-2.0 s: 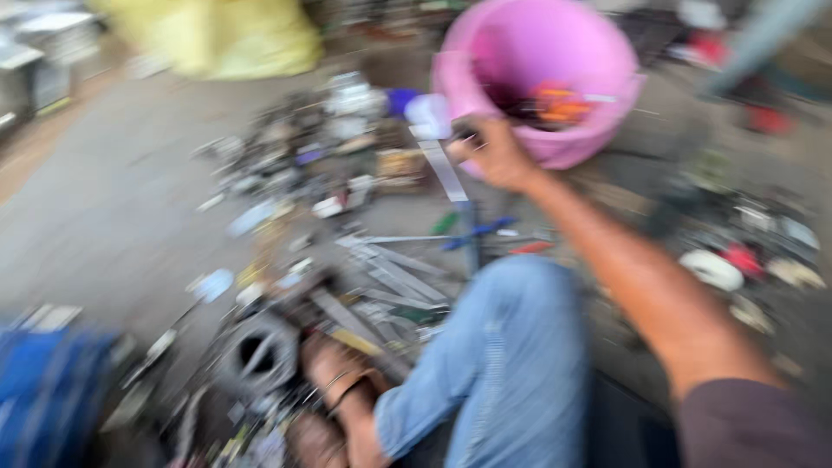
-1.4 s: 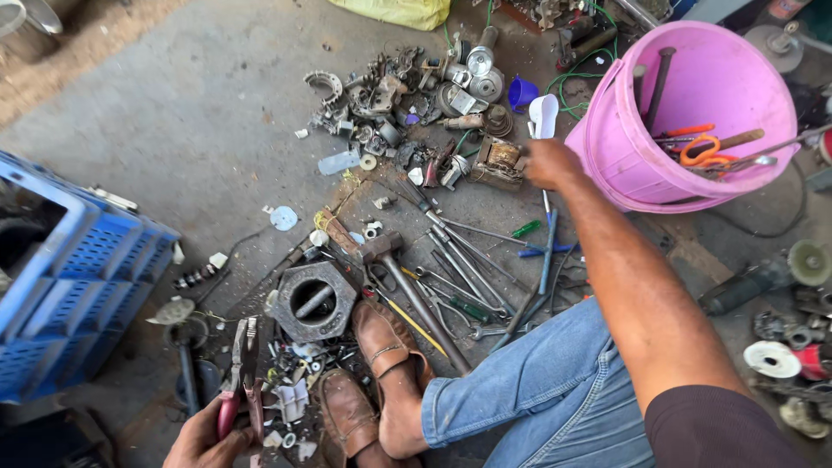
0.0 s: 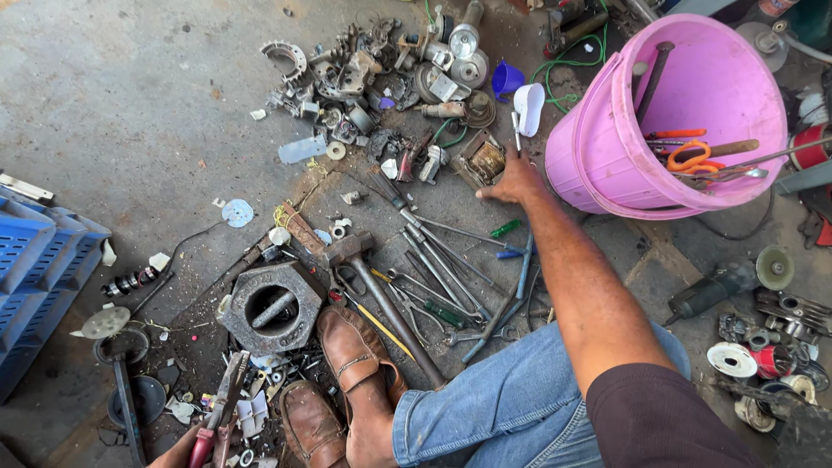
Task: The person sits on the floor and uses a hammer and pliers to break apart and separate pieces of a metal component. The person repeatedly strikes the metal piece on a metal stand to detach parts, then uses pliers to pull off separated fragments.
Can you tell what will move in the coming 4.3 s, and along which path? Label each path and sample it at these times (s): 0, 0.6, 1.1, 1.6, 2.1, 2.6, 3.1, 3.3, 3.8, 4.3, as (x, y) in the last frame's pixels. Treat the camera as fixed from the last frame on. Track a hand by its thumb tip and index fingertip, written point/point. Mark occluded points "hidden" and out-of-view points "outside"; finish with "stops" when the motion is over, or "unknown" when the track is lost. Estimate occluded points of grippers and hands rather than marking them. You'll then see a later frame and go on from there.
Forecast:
red-handled pliers: (221, 409) (222, 410) (223, 408) (227, 409) (232, 408) (232, 409) (232, 409) (233, 407) (238, 411) (241, 413)
metal transformer with copper winding: (482, 160) (481, 161) (473, 165) (473, 166) (473, 165) (474, 168) (471, 173) (469, 175) stops
left hand: (253, 442)/(254, 391) (255, 453)/(257, 387) (254, 447)/(253, 382) (238, 445)/(224, 386) (241, 447)/(225, 386) (245, 443)/(229, 383) (239, 448)/(230, 385) (239, 448)/(230, 388) (231, 463)/(230, 399) (231, 464)/(230, 404)
right hand: (475, 198)/(514, 136) (476, 199)/(512, 140) (479, 203)/(502, 143) (483, 207)/(498, 145) (476, 199)/(496, 141) (475, 193)/(491, 141) (471, 198)/(495, 145) (474, 185)/(494, 149) (485, 199)/(484, 157) (496, 206)/(480, 158)

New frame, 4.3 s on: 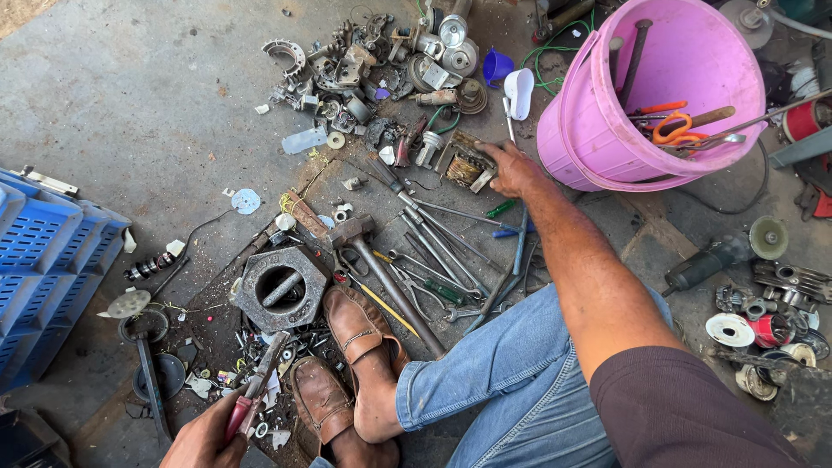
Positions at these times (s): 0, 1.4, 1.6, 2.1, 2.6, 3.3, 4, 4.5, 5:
red-handled pliers: (255, 386) (260, 392) (263, 392) (262, 394) (263, 395) (261, 396) (264, 400) stops
metal transformer with copper winding: (465, 165) (467, 164) (466, 164) (466, 163) (465, 163) (466, 160) (478, 138) stops
left hand: (247, 432)/(244, 378) (248, 435)/(248, 391) (251, 435)/(253, 390) (252, 437)/(256, 398) (251, 439)/(254, 399) (252, 432)/(254, 404) (250, 439)/(256, 398) (246, 444)/(255, 395) (250, 444)/(256, 404)
right hand: (490, 188)/(474, 142) (467, 151)/(485, 135) (469, 151)/(484, 137) (472, 180)/(468, 134) (475, 179)/(470, 135) (492, 175)/(472, 132) (513, 142)/(512, 106) (506, 163)/(490, 126) (505, 180)/(480, 149)

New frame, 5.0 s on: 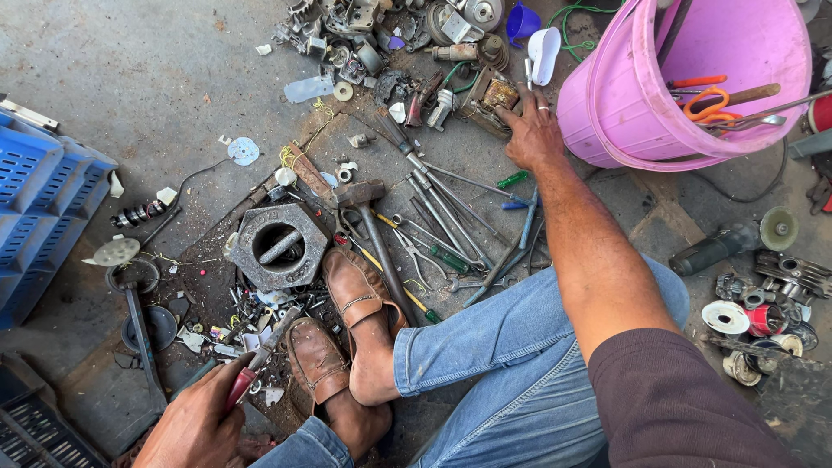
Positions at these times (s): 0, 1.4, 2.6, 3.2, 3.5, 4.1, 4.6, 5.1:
right hand: (520, 148)/(496, 112) (517, 141)/(501, 115) (515, 144)/(497, 115) (514, 146)/(500, 115) (483, 126)/(478, 95) (482, 149)/(482, 130) (485, 154)/(485, 144) (518, 119)/(518, 113)

